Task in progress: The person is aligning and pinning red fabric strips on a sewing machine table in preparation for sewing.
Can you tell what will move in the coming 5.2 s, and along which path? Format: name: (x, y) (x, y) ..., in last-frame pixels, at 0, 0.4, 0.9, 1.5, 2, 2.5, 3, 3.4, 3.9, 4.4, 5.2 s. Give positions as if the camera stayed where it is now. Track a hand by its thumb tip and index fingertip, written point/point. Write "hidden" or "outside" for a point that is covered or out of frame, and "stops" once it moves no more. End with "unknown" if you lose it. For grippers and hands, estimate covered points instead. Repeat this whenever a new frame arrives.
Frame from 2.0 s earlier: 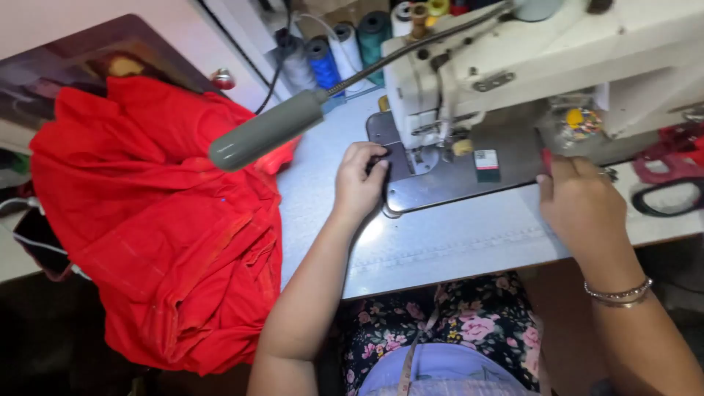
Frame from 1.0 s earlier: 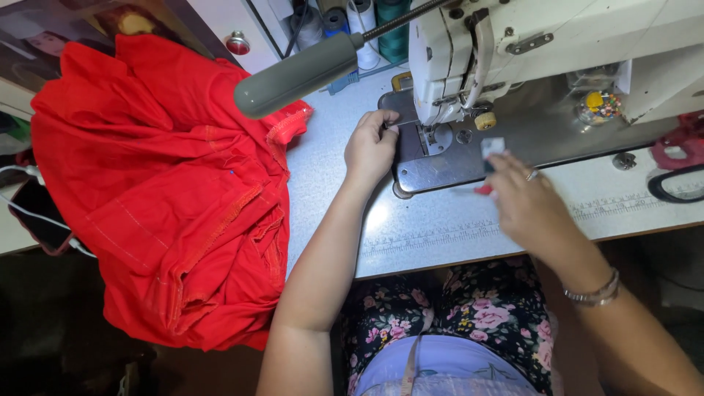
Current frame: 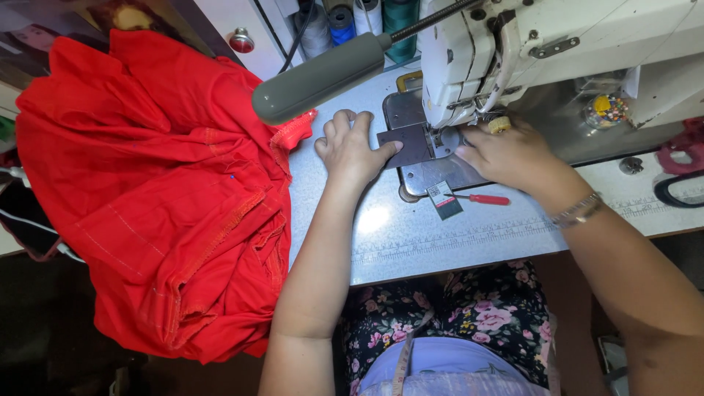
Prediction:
scissors with pink and black handles: (682, 173) (682, 173) (682, 173) (682, 173) (682, 173) (682, 173) (692, 157) (689, 150) (670, 155) (696, 191) outside
red thread snips: hidden outside outside outside outside outside outside outside outside outside (648, 136)
right hand: (458, 147)/(461, 140) (573, 256)/(583, 207) (667, 241)/(674, 223) (561, 146)/(565, 135) (575, 192)/(623, 164) (665, 209)/(682, 190) (665, 188)/(669, 188) (653, 178)/(693, 152) (636, 170)/(665, 148) (655, 201)/(689, 179) (631, 176)/(646, 168)

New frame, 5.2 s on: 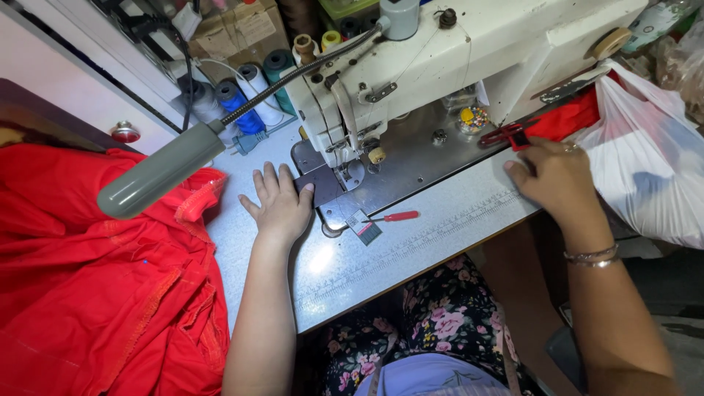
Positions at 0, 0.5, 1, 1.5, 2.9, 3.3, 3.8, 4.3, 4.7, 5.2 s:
red thread snips: (504, 134) (464, 147) (403, 160) stops
wide red fabric band with black velcro: (565, 118) (565, 118) (541, 126) (525, 134) (503, 152) stops
bunch of narrow red fabric strips: hidden hidden hidden (566, 140) (566, 135) (658, 136) (560, 146) (565, 137) (567, 137) (613, 128)
left hand: (307, 184)/(284, 167) (308, 185)/(282, 170) (306, 184)/(281, 169) (307, 184)/(281, 169) (307, 187)/(283, 168) (307, 188)/(283, 169) (304, 187)/(284, 171) (270, 172)/(268, 182) (291, 193)/(294, 197) (398, 238)/(396, 219)
right hand: (512, 166)/(522, 156) (470, 166)/(467, 145) (486, 164)/(487, 139) (484, 170)/(470, 151) (564, 143)/(568, 141) (702, 117)/(676, 121) (570, 159)/(557, 147) (571, 159)/(572, 161) (568, 156)/(566, 154) (592, 128)/(600, 120)

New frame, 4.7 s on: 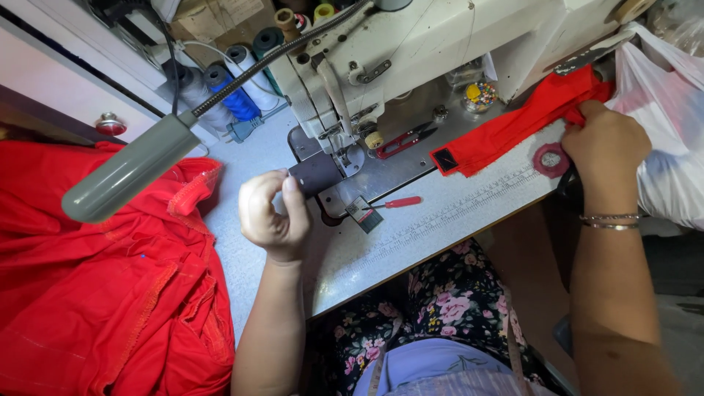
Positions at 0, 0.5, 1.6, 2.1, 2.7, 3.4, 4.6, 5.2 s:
bunch of narrow red fabric strips: (581, 110) (632, 98) (419, 202) (411, 200) (311, 186) (292, 196) (294, 194) (287, 193)
left hand: (284, 180)/(288, 184) (397, 223)/(395, 204) (392, 188)/(424, 193) (394, 209)/(408, 201) (300, 190)/(298, 173) (300, 194)/(267, 165) (279, 187)/(257, 182) (279, 190)/(272, 171)
right hand: (581, 131)/(580, 128) (609, 98)/(618, 90) (444, 195)/(434, 182) (438, 200)/(427, 188) (349, 205)/(333, 177) (287, 186)/(291, 187) (296, 178)/(294, 178) (287, 184)/(282, 184)

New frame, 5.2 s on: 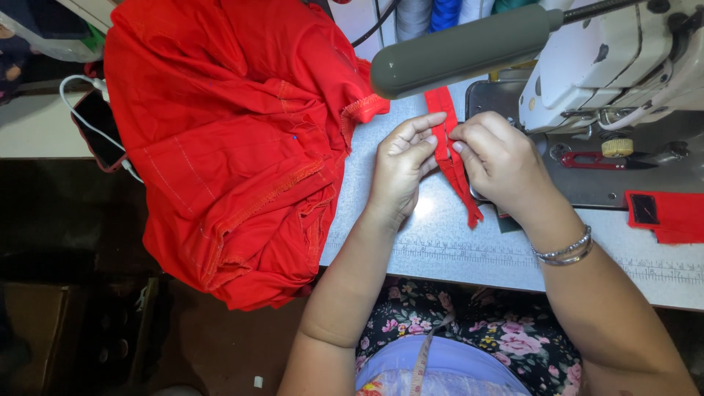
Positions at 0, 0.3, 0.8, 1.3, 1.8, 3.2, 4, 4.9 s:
bunch of narrow red fabric strips: (449, 148) (446, 149) (445, 148) (443, 147) (441, 141) (448, 134) (449, 154) (446, 148)
left hand: (435, 139)/(439, 116) (429, 140)/(440, 123) (438, 151)/(438, 118) (432, 151)/(428, 113) (438, 152)/(428, 113) (446, 167)/(444, 112) (436, 158)/(432, 114) (442, 150)/(438, 116)
right hand: (455, 139)/(448, 136) (455, 142)/(454, 143) (459, 148)/(463, 150) (452, 151)/(458, 155) (455, 150)/(460, 156) (455, 145)/(460, 153) (465, 134)/(461, 135) (460, 136)/(455, 131)

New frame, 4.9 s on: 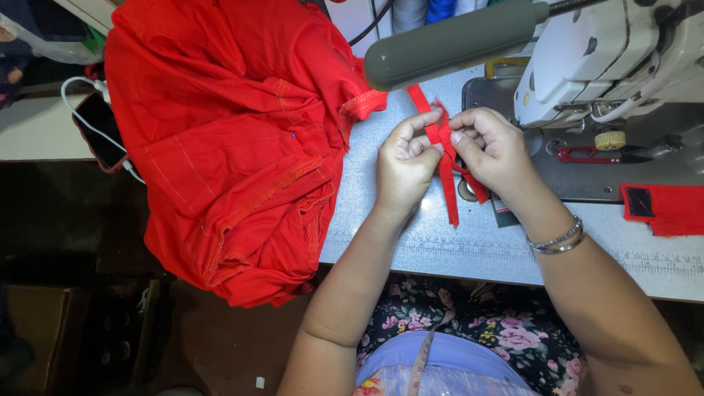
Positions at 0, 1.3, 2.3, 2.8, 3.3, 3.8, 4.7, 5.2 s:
bunch of narrow red fabric strips: (444, 143) (446, 136) (439, 131) (453, 128) (456, 134) (455, 132) (453, 142) (450, 137)
left hand: (440, 146)/(436, 112) (436, 141)/(413, 119) (435, 132)/(421, 121) (441, 142)/(435, 120) (440, 160)/(457, 126) (438, 156)/(449, 125) (450, 148)/(445, 124) (448, 146)/(444, 116)
right hand: (458, 131)/(453, 126) (458, 130)/(449, 125) (459, 129)/(454, 127) (459, 130)/(456, 128) (464, 130)/(458, 112) (463, 137)/(454, 118) (459, 129)/(472, 111) (459, 128)/(467, 117)

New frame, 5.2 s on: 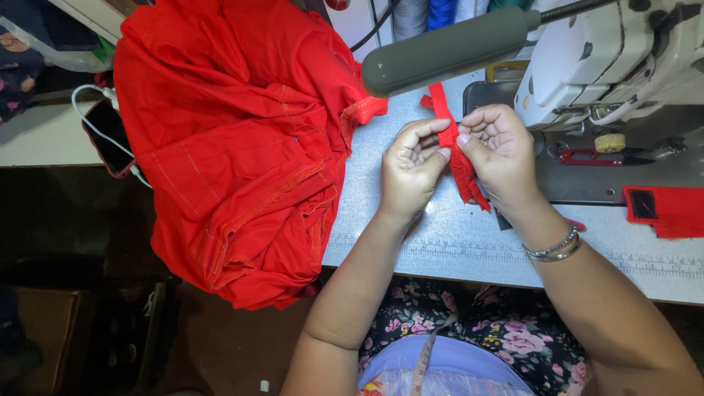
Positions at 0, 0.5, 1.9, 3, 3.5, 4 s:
bunch of narrow red fabric strips: (451, 140) (443, 135) stops
left hand: (449, 149)/(444, 119) (435, 143)/(433, 120) (438, 143)/(421, 113) (431, 141)/(412, 110) (436, 142)/(414, 110) (442, 147)/(425, 116)
right hand: (460, 131)/(468, 120) (461, 133)/(455, 134) (453, 137)/(452, 138) (464, 159)/(462, 171) (457, 136)/(451, 137) (461, 139)/(465, 145)

